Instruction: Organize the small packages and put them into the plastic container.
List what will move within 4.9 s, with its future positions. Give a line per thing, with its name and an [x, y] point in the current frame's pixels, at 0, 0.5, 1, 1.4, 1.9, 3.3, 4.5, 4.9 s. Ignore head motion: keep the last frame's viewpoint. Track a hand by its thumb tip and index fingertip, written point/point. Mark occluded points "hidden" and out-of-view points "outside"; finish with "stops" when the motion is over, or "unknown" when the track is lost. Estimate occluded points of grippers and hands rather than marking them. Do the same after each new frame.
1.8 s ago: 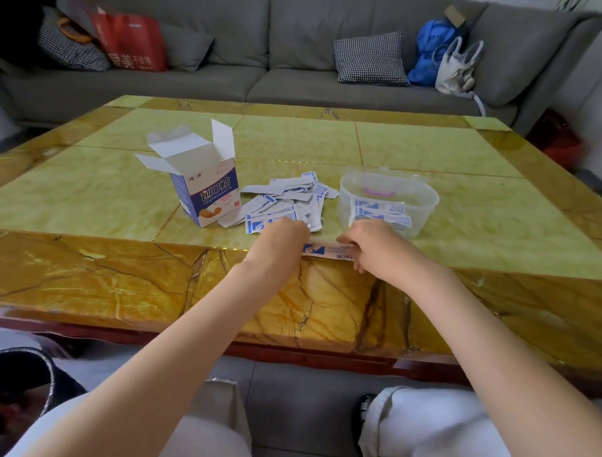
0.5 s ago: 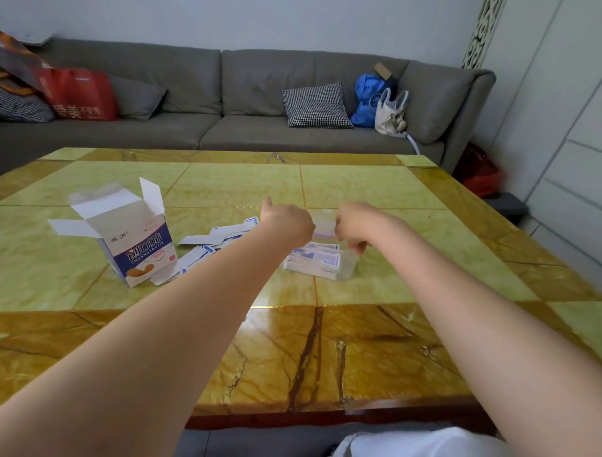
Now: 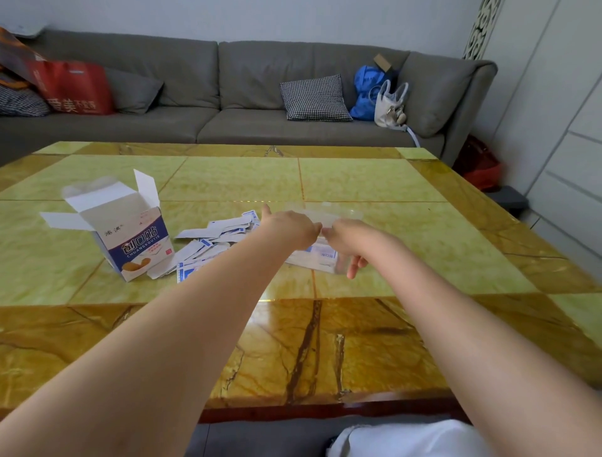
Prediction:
stack of blue and white bandage packets: hidden hidden hidden [219, 276] [242, 278] [246, 267] [255, 255] [244, 263]
left hand: [315, 219]/[293, 238] [320, 198]/[296, 222] [189, 267]/[197, 250] [211, 292]/[216, 265] [203, 282]/[201, 262] [209, 272]/[197, 257] [190, 263]/[203, 262] [214, 291]/[213, 278]
right hand: [328, 230]/[332, 230] [338, 214]/[342, 224] [219, 253]/[212, 241] [229, 280]/[230, 284] [248, 286]/[251, 299] [248, 267]/[244, 250] [249, 250]/[251, 237] [230, 263]/[221, 260]

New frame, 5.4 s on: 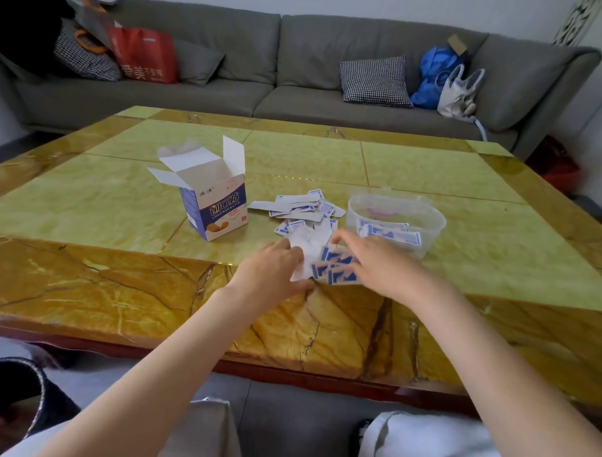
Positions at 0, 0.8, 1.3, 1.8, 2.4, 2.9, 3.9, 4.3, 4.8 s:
stack of blue and white bandage packets: [339, 259] [339, 296] [358, 241] [369, 282] [351, 275] [367, 270] [370, 274] [369, 273] [397, 202]
left hand: [315, 278]/[301, 255] [304, 255]/[298, 257] [327, 253]/[339, 245] [336, 295]/[328, 276] [342, 276]/[336, 265] [348, 270]/[346, 262] [339, 261]/[340, 263] [339, 264]/[339, 244] [363, 196]/[359, 192]
right hand: [354, 257]/[335, 242] [341, 300]/[341, 292] [345, 240]/[337, 232] [351, 284]/[355, 282] [350, 284]/[347, 262] [386, 275]/[375, 267] [392, 274]/[383, 274] [391, 269]/[377, 265] [421, 198]/[426, 190]

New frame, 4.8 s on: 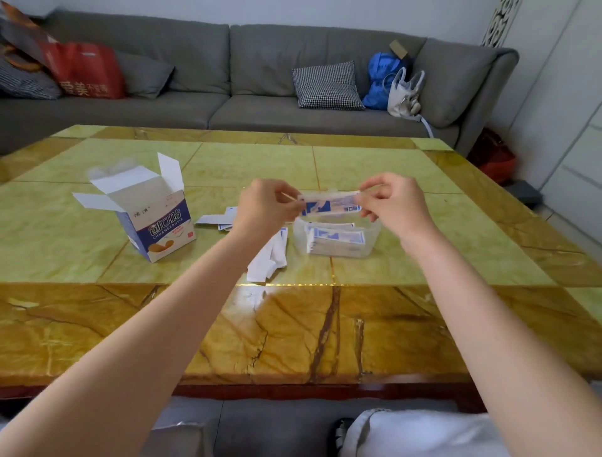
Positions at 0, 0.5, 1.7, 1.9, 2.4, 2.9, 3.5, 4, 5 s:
stack of blue and white bandage packets: [331, 204] [331, 220] [329, 221] [335, 222] stops
stack of blue and white bandage packets: hidden hidden hidden hidden hidden [253, 252] [273, 245] [258, 258] [290, 265]
left hand: [301, 201]/[298, 197] [301, 209]/[306, 211] [324, 209]/[308, 209] [319, 189]/[310, 196] [244, 255]/[233, 236] [232, 259]/[224, 225] [270, 269]/[267, 221] [279, 284]/[258, 209] [266, 278]/[282, 253]
right hand: [355, 198]/[359, 191] [356, 207]/[349, 208] [350, 214]/[349, 224] [351, 195]/[348, 204] [258, 263]/[257, 256] [255, 249]/[257, 253] [273, 230]/[272, 225] [240, 261]/[242, 247] [304, 259]/[288, 260]

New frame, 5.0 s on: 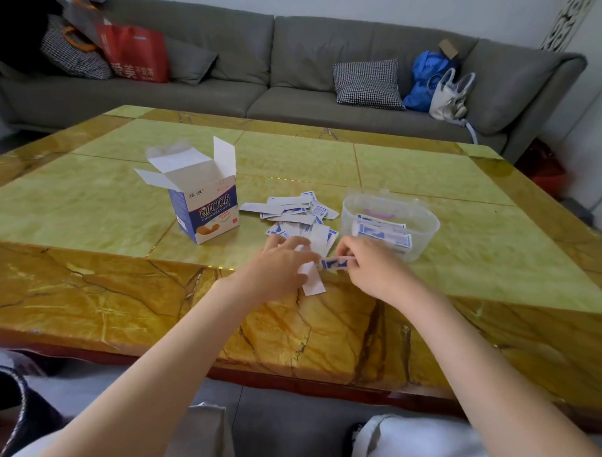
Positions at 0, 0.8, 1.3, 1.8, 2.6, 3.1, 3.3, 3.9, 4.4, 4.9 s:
stack of blue and white bandage packets: [336, 263] [335, 242] [324, 244] [331, 276] [300, 249] [320, 239] [309, 249] [314, 243] [306, 265] [316, 272]
left hand: [309, 273]/[326, 250] [290, 252]/[279, 249] [289, 259]/[294, 240] [286, 261]/[294, 246] [290, 243]/[287, 248] [297, 233]/[308, 228] [300, 239]/[302, 238] [306, 243]/[307, 232] [307, 262]/[303, 256] [305, 268]/[299, 259]
right hand: [351, 258]/[335, 258] [335, 237]/[327, 241] [325, 240]/[320, 235] [332, 264]/[320, 251] [301, 245]/[295, 246] [318, 235]/[314, 226] [306, 246]/[299, 240] [323, 226]/[323, 225] [324, 257]/[305, 245] [332, 270]/[324, 267]

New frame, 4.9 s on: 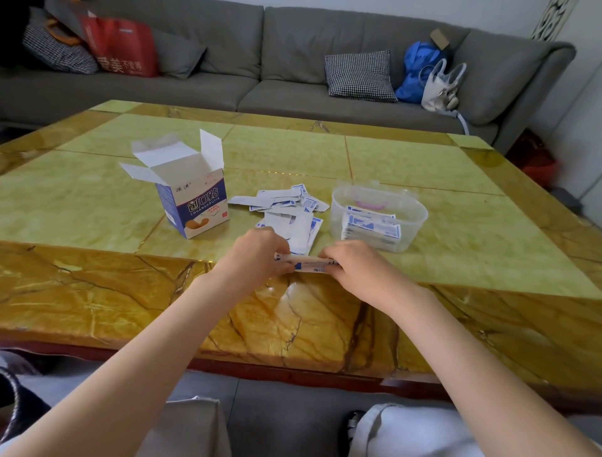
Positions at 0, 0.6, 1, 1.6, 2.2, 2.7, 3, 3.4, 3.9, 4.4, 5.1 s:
stack of blue and white bandage packets: [306, 264] [310, 262] [334, 207] [377, 212] [376, 223] stops
stack of blue and white bandage packets: hidden hidden hidden hidden hidden hidden [276, 254] [304, 259] [313, 254] [293, 221] [332, 246]
left hand: [294, 260]/[289, 251] [283, 250]/[288, 248] [304, 203]/[308, 204] [344, 188]/[348, 196] [345, 184]/[341, 196] [278, 243]/[286, 229] [267, 259]/[270, 251] [289, 266]/[285, 230] [264, 239]/[267, 226] [270, 228]/[270, 213] [283, 245]/[270, 230]
right hand: [322, 261]/[314, 258] [335, 256]/[321, 255] [370, 205]/[357, 195] [408, 204]/[392, 205] [409, 199]/[394, 205] [291, 241]/[287, 224] [288, 248]/[283, 246] [302, 257]/[301, 251] [298, 256]/[300, 230] [294, 225]/[302, 213] [338, 242]/[331, 225]

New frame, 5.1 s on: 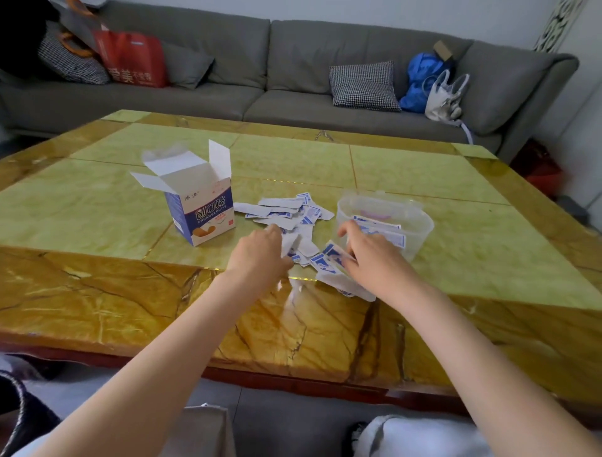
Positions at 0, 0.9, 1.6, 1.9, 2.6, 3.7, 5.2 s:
stack of blue and white bandage packets: [337, 254] [309, 233] [340, 248] [334, 246] [348, 266] [365, 222] [306, 236]
left hand: [288, 253]/[275, 238] [287, 249]/[288, 244] [294, 246]/[295, 244] [306, 244]/[309, 239] [331, 281]/[335, 263] [333, 251]/[336, 238] [294, 244]/[290, 239]
right hand: [343, 250]/[336, 234] [313, 222]/[313, 222] [337, 236]/[325, 234] [329, 235]/[324, 236] [366, 262]/[361, 268] [365, 213]/[363, 205] [302, 231]/[294, 222]

